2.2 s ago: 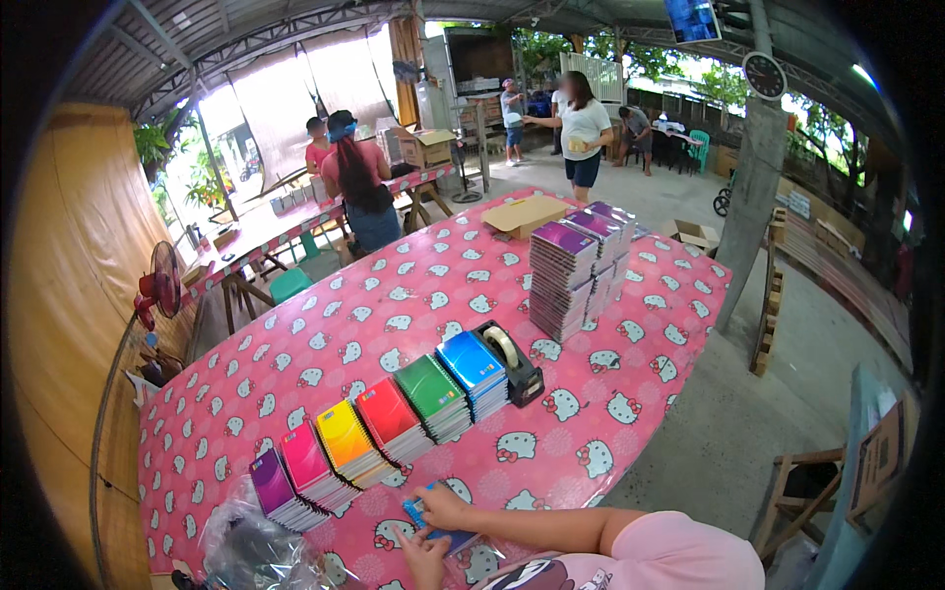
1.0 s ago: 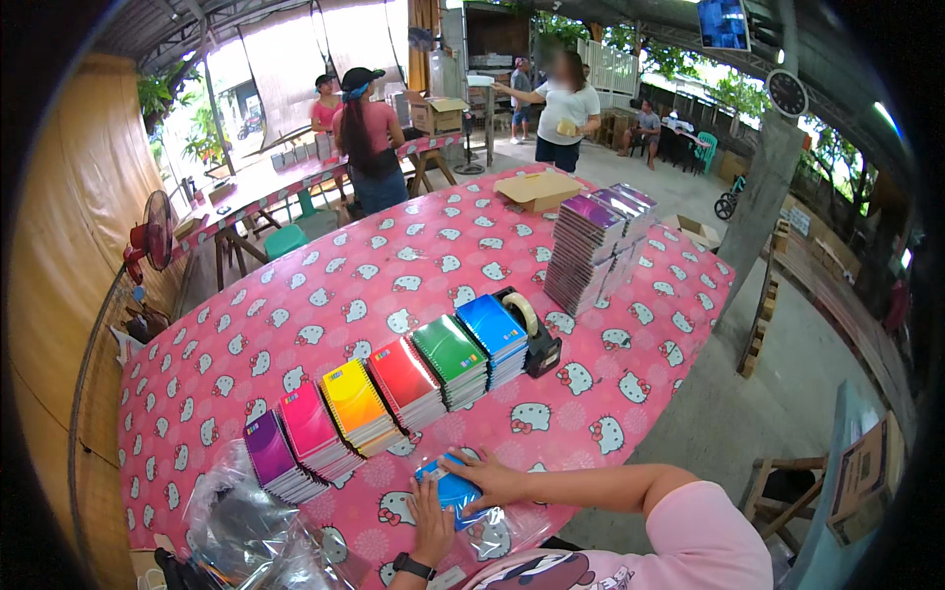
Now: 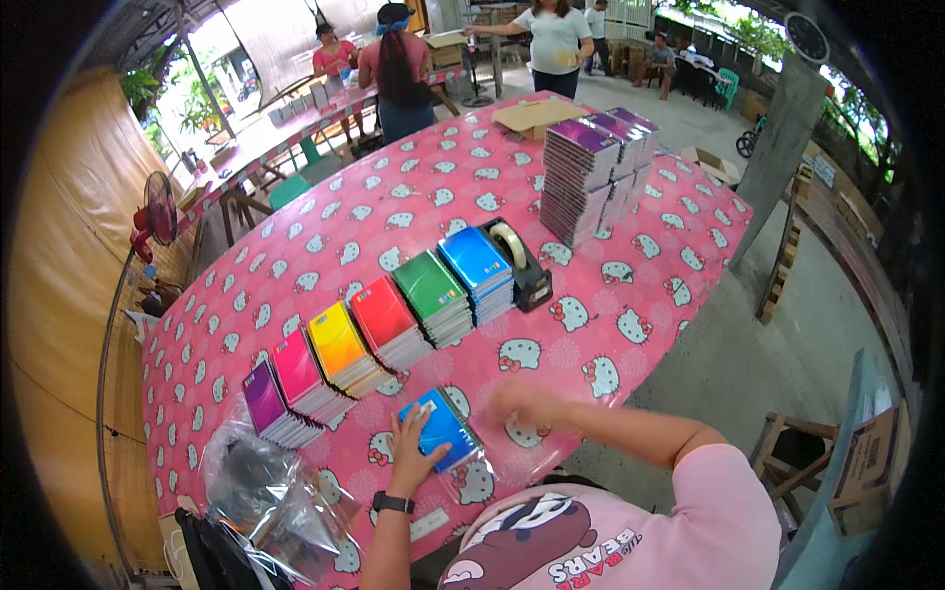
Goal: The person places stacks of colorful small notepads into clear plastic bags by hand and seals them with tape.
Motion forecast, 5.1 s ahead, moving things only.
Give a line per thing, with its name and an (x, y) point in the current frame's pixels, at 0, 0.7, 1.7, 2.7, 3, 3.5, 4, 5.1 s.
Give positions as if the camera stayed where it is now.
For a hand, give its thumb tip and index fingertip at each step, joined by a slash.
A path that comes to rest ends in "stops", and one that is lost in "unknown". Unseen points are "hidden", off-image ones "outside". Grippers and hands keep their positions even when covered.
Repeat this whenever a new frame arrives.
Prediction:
notepad bundle in clear plastic wrap: (440, 431) (437, 431) (441, 424) (467, 413) (469, 418) (473, 413) stops
left hand: (448, 450)/(425, 413) (447, 449)/(425, 410) (423, 431)/(391, 418) (490, 433)/(446, 402) (491, 437)/(439, 408) (498, 443)/(436, 402) (487, 439)/(481, 437) (479, 456)/(488, 413)
right hand: (499, 415)/(488, 410) (543, 293)/(548, 280) (472, 422)/(473, 402) (490, 428)/(471, 375) (487, 443)/(468, 380) (485, 435)/(480, 371) (506, 396)/(498, 374) (491, 416)/(474, 369)

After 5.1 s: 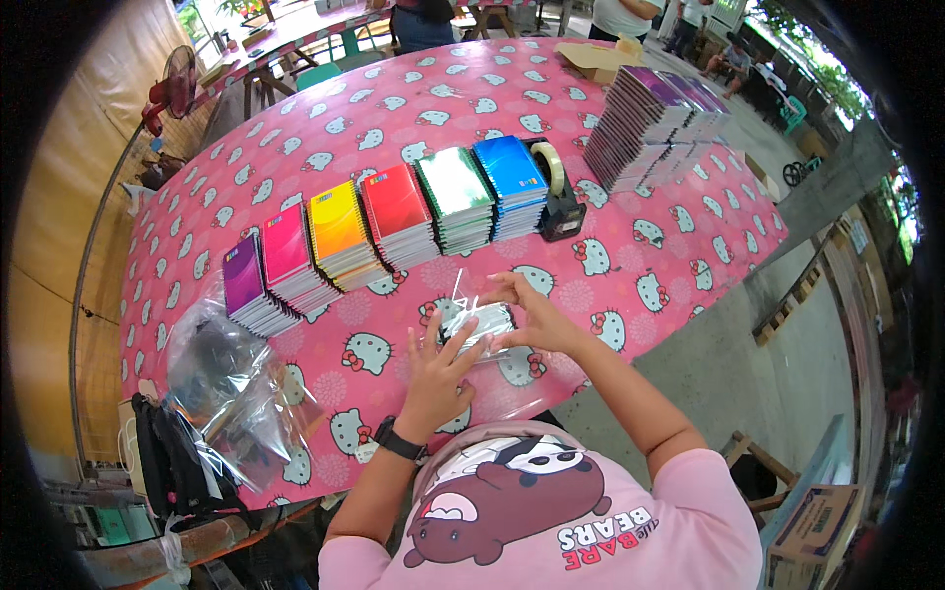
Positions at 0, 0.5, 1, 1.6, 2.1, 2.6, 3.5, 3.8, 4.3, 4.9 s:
left hand: (466, 382)/(489, 337) (461, 377)/(487, 339) (462, 381)/(490, 339) (468, 386)/(487, 339) (478, 362)/(473, 327) (482, 355)/(480, 328) (480, 367)/(467, 327) (486, 366)/(467, 323) (473, 361)/(457, 324) (463, 343)/(440, 309)
right hand: (492, 341)/(487, 285) (571, 196)/(582, 188) (548, 250)/(549, 242) (504, 316)/(511, 271) (509, 291)/(515, 253) (499, 345)/(491, 286) (474, 372)/(471, 331) (486, 368)/(479, 330) (493, 362)/(485, 337) (471, 340)/(469, 291)

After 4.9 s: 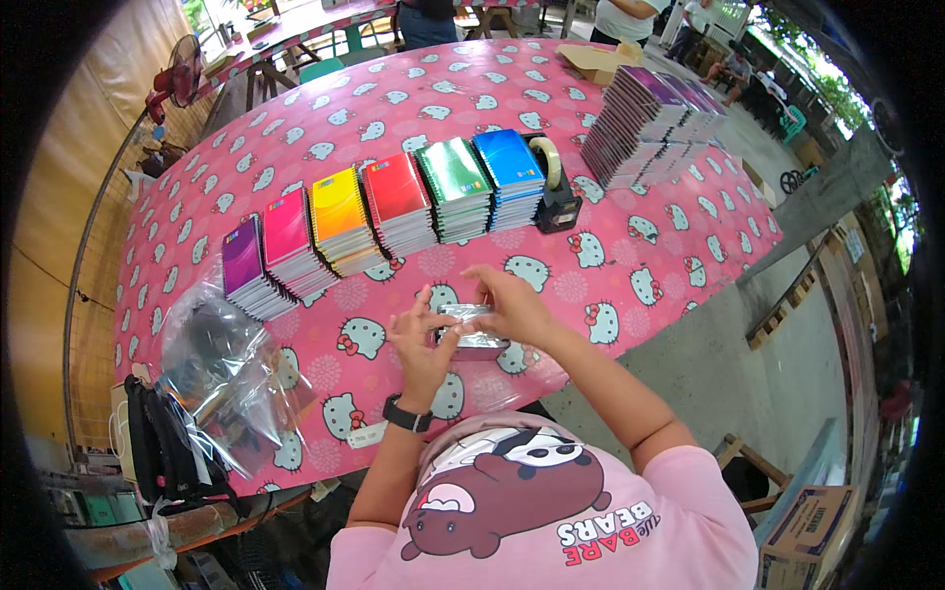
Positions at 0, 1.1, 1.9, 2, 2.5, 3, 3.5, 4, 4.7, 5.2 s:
notepad bundle in clear plastic wrap: (472, 327) (459, 345) (470, 348) (470, 345) (466, 342) (472, 335) (484, 346) (496, 348) (482, 349) (484, 346)
left hand: (458, 328)/(436, 294) (484, 389)/(471, 339) (487, 379)/(490, 330) (486, 374)/(488, 329) (464, 370)/(487, 324) (479, 367)/(462, 316) (451, 307)/(449, 284) (492, 352)/(490, 335) (447, 394)/(470, 358) (452, 388)/(488, 355)
right hand: (466, 326)/(466, 276) (567, 211)/(576, 202) (470, 327)/(462, 293) (468, 323)/(461, 291) (483, 317)/(484, 304) (490, 360)/(488, 300) (502, 289)/(505, 257) (542, 305)/(539, 284) (505, 355)/(492, 310) (547, 235)/(557, 210)

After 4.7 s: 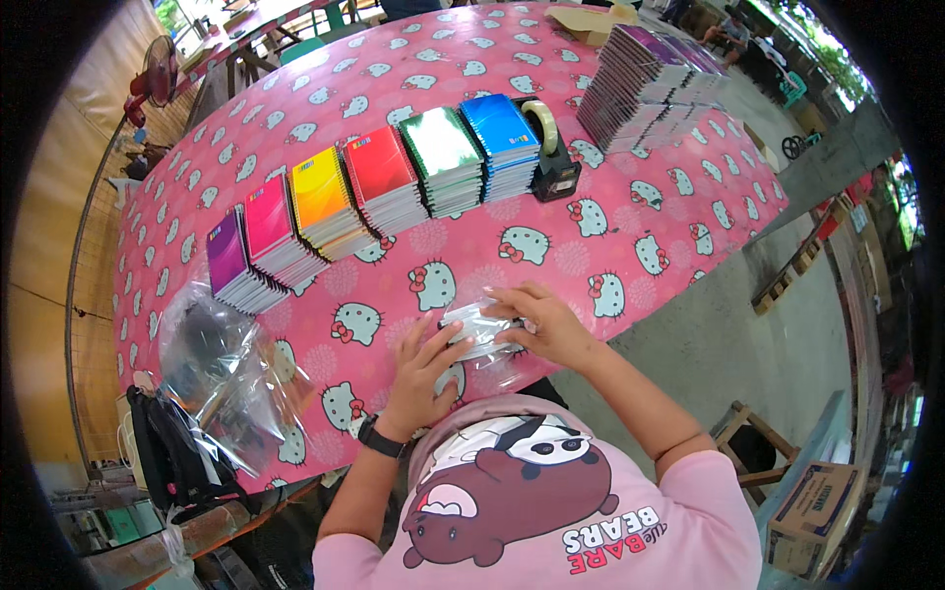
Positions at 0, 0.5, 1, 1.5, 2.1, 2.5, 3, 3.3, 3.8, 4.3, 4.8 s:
left hand: (446, 379)/(468, 341) (451, 372)/(486, 337) (461, 371)/(491, 336) (459, 383)/(488, 337) (472, 327)/(458, 300) (467, 314)/(463, 293) (487, 310)/(477, 265) (483, 351)/(489, 313) (484, 328)/(460, 292) (482, 316)/(441, 272) (509, 371)/(497, 331)
right hand: (505, 335)/(489, 289) (545, 204)/(554, 177) (570, 185)/(574, 179) (470, 326)/(478, 280) (511, 304)/(514, 253) (489, 294)/(485, 250) (507, 312)/(499, 269) (519, 346)/(506, 304) (497, 343)/(503, 307) (497, 327)/(503, 297) (496, 315)/(497, 288)

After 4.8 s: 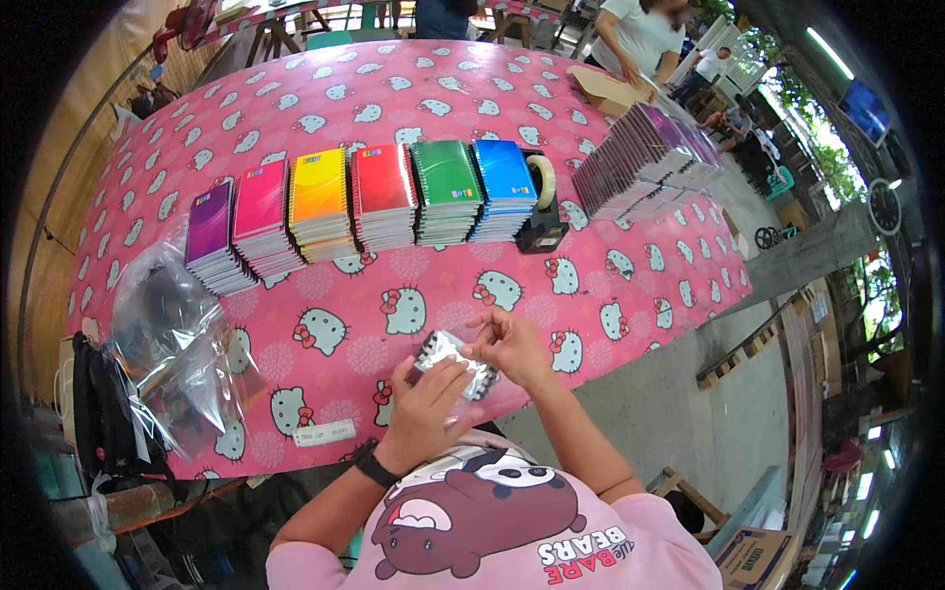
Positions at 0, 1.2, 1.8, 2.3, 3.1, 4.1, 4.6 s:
notepad bundle in clear plastic wrap: (456, 366) (459, 367) (459, 367) (452, 364) (683, 267) (696, 121) (717, 139)
left hand: (468, 408)/(464, 367) (462, 420)/(475, 368) (456, 411)/(479, 358) (444, 391)/(463, 339) (541, 297)/(529, 279) (511, 320)/(505, 307) (327, 319)/(323, 314)
right hand: (463, 352)/(469, 326) (470, 338)/(460, 304) (452, 347)/(449, 320) (462, 343)/(466, 337) (663, 295)/(684, 262) (692, 129)/(710, 124) (512, 288)/(518, 296)

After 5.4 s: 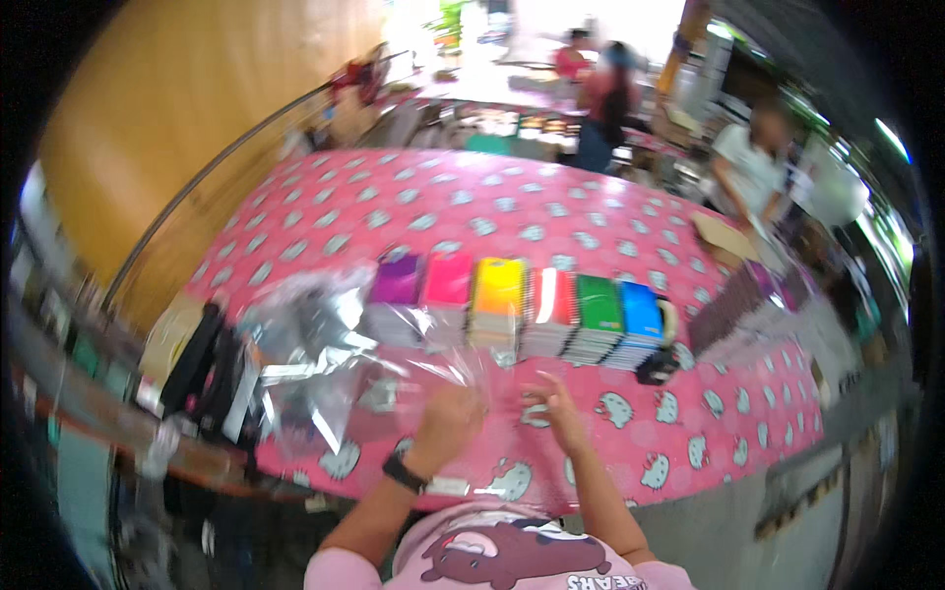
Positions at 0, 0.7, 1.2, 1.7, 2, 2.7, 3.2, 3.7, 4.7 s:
clear plastic sheet: (436, 383) (535, 442) (518, 425) (543, 404) (564, 417) (564, 451) (552, 460) (510, 447) (453, 438)
purple spiral notepad: (396, 279) (396, 279) (396, 279) (396, 279) (396, 279) (396, 279) (396, 279) (396, 279) (358, 362)
left hand: (472, 409)/(474, 401) (517, 447)/(522, 411) (505, 439)/(508, 425) (502, 411)/(505, 377) (540, 417)/(566, 353) (527, 425)/(535, 417) (524, 444)/(538, 423) (486, 434)/(481, 397) (363, 380)/(351, 353)
right hand: (542, 398)/(542, 376) (581, 447)/(590, 441) (572, 434)/(576, 439) (590, 437)/(593, 425) (583, 447)/(584, 433) (625, 430)/(618, 435) (610, 426)/(614, 415) (539, 443)/(552, 414) (366, 359)/(353, 340)

